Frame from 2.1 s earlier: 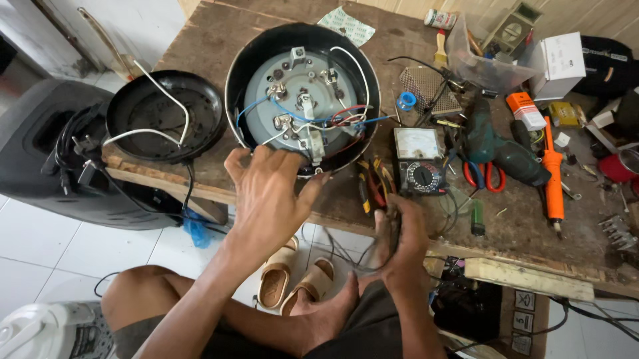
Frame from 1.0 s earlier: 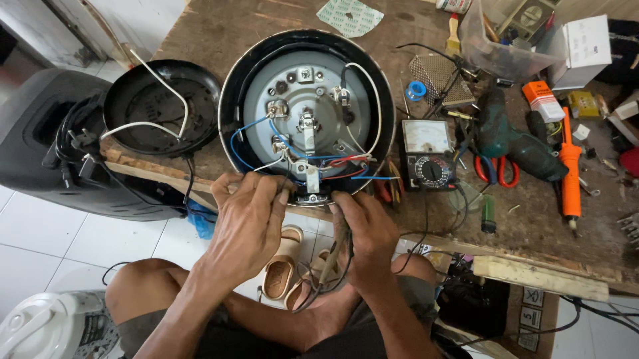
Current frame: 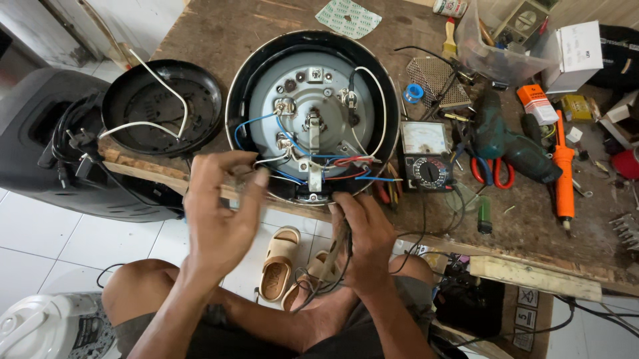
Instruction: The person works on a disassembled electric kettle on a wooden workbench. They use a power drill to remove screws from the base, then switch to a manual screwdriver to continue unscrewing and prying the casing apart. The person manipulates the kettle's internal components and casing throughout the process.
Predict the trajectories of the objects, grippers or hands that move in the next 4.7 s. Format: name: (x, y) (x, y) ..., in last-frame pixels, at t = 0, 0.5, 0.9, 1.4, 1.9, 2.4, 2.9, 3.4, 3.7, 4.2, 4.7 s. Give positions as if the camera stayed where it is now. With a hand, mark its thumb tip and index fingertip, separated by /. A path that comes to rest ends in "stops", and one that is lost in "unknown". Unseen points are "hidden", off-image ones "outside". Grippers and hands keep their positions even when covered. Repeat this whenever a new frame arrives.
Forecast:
steel electric kettle body: (313, 118) (320, 111) (319, 113) (321, 115) (316, 120) (321, 119) (323, 110) (319, 112) (324, 103) (317, 102) (311, 98)
multimeter test probes with leads: (337, 241) (331, 241) (329, 242) (336, 239) (337, 240) (352, 231) (395, 216) (389, 223) (419, 197) (420, 186) (435, 179)
left hand: (258, 172)/(254, 154) (324, 186)/(301, 145) (318, 188)/(294, 142) (295, 182)/(269, 141) (262, 154)/(237, 116) (284, 161)/(225, 111) (308, 161)/(217, 126) (292, 173)/(224, 117) (282, 157)/(249, 95) (279, 159)/(247, 128) (268, 155)/(248, 110)
right hand: (334, 205)/(332, 193) (328, 204)/(327, 191) (326, 206)/(325, 194) (330, 205)/(329, 195) (330, 208)/(329, 199) (332, 212)/(336, 201) (364, 184)/(370, 173) (362, 186)/(368, 175) (378, 176)/(385, 164) (383, 162)/(385, 148) (403, 148)/(389, 144)

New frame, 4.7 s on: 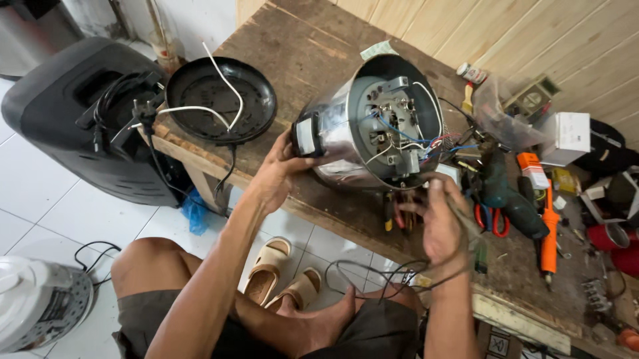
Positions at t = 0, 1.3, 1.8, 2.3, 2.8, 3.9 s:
steel electric kettle body: (369, 124) (368, 137) (375, 128) (370, 130) (375, 131) (389, 147)
multimeter test probes with leads: (460, 214) (459, 229) (381, 221) (371, 230) (375, 226) hidden
small clear plastic drip cup: (306, 135) (306, 135) (306, 135) (363, 140) (368, 147) (498, 184)
left hand: (326, 163)/(309, 121) (346, 178)/(357, 107) (348, 170)/(363, 118) (348, 174)/(363, 120) (359, 178)/(359, 130) (383, 168)/(400, 118)
right hand: (437, 183)/(423, 177) (432, 187)/(440, 185) (369, 189)/(377, 175) (362, 181)/(357, 171) (369, 186)/(372, 173) (455, 178)/(480, 148)

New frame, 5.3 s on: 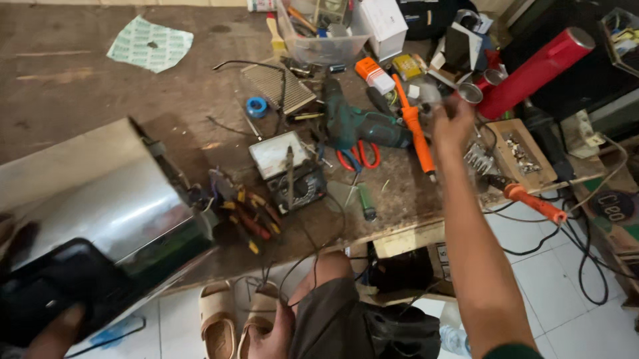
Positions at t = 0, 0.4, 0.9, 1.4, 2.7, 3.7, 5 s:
steel electric kettle body: (95, 229) (79, 225) (90, 232) (91, 214) (74, 190) (72, 181) (76, 178)
teal cordless drill: (361, 122) (361, 122) (361, 122) (361, 122) (361, 122) (361, 122) (347, 117)
left hand: (280, 297)/(266, 328) (64, 290)/(8, 233) (130, 310)/outside (105, 268)/outside (103, 257)/(25, 199) (126, 244)/(54, 187) (131, 252)/(59, 185)
right hand: (439, 105)/(443, 101) (345, 196)/(344, 185) (280, 260)/(294, 209) (200, 271)/(219, 211) (308, 203)/(292, 165) (370, 168)/(371, 159) (364, 145)/(360, 98)

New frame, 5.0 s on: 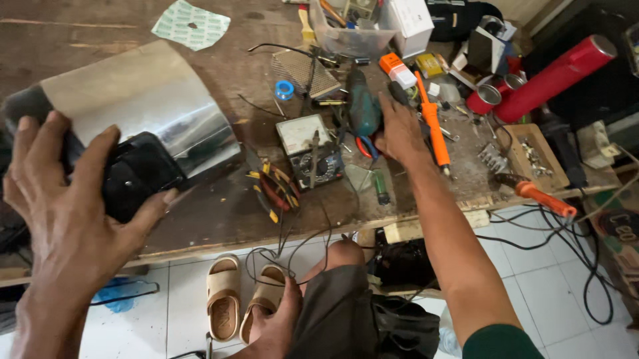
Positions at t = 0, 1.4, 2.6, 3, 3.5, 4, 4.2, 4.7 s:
steel electric kettle body: (130, 130) (126, 129) (120, 113) (125, 112) (115, 112) (119, 107) (113, 105) (112, 89)
teal cordless drill: (367, 110) (264, 284) (264, 249) (248, 256) (331, 227) (399, 126) (392, 128) (381, 139)
left hand: (168, 203)/(115, 134) (164, 175)/(106, 131) (160, 173)/(155, 147) (133, 182)/(151, 168) (123, 170)/(103, 170) (125, 156)/(104, 167) (120, 168)/(111, 159) (87, 113)/(96, 145)
right hand: (381, 139)/(382, 92) (256, 292)/(281, 231) (249, 269)/(248, 239) (230, 275)/(249, 212) (314, 243)/(316, 224) (397, 151)/(412, 111) (399, 162)/(403, 113) (395, 171)/(393, 116)

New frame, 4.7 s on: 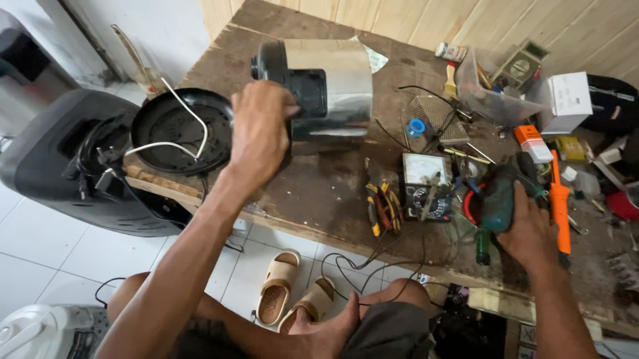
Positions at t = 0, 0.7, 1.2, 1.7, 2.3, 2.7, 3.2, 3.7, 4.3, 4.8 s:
steel electric kettle body: (315, 90) (314, 100) (314, 100) (313, 100) (298, 103) (322, 101) (322, 102) (321, 98) stops
teal cordless drill: (498, 199) (503, 199) (518, 215) stops
black analog multimeter: (427, 186) (427, 186) (427, 186) (427, 186) (427, 186) (427, 186) (427, 186) (427, 186) (416, 177) (404, 177)
left hand: (296, 101)/(291, 124) (291, 162)/(288, 160) (355, 194)/(355, 178) (285, 129)/(296, 111) (290, 203)/(260, 172) (316, 141)/(297, 90) (312, 143)/(302, 96) (313, 147)/(297, 91) (311, 142)/(300, 91) (317, 144)/(301, 89)
right hand: (501, 237)/(519, 182) (516, 235)/(530, 185) (369, 204)/(366, 196) (579, 200)/(574, 205) (593, 186)/(589, 185) (440, 177)/(441, 166) (395, 177)/(390, 178) (473, 171)/(475, 166) (388, 189)/(408, 167) (439, 205)/(444, 188)

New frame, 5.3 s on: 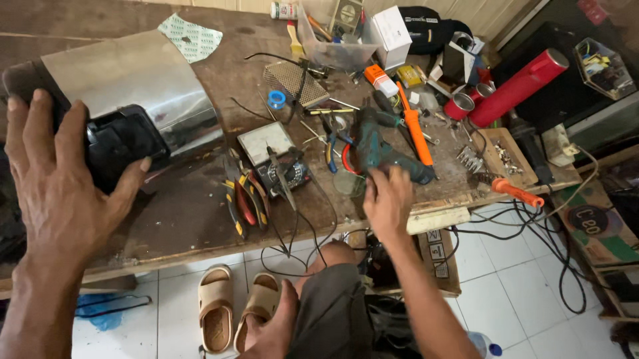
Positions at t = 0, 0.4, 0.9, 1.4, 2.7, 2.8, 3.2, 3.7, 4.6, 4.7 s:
thin metal screwdriver: hidden (358, 187) (360, 189) (363, 190) (276, 187) (201, 189) (161, 192) (157, 177) (156, 174) (147, 179)
left hand: (144, 166)/(81, 107) (142, 162)/(79, 105) (142, 165)/(75, 111) (152, 175)/(82, 106) (136, 177)/(74, 106) (134, 176)/(72, 106) (128, 173)/(72, 108) (131, 171)/(70, 109) (124, 171)/(75, 113) (114, 174)/(76, 111)
right hand: (366, 182)/(371, 169) (354, 201)/(362, 189) (350, 192)/(357, 187) (358, 212)/(365, 210) (258, 184)/(250, 168) (200, 201)/(188, 184) (148, 196)/(135, 189) (133, 184)/(129, 176) (138, 173)/(133, 167) (125, 181)/(121, 173)

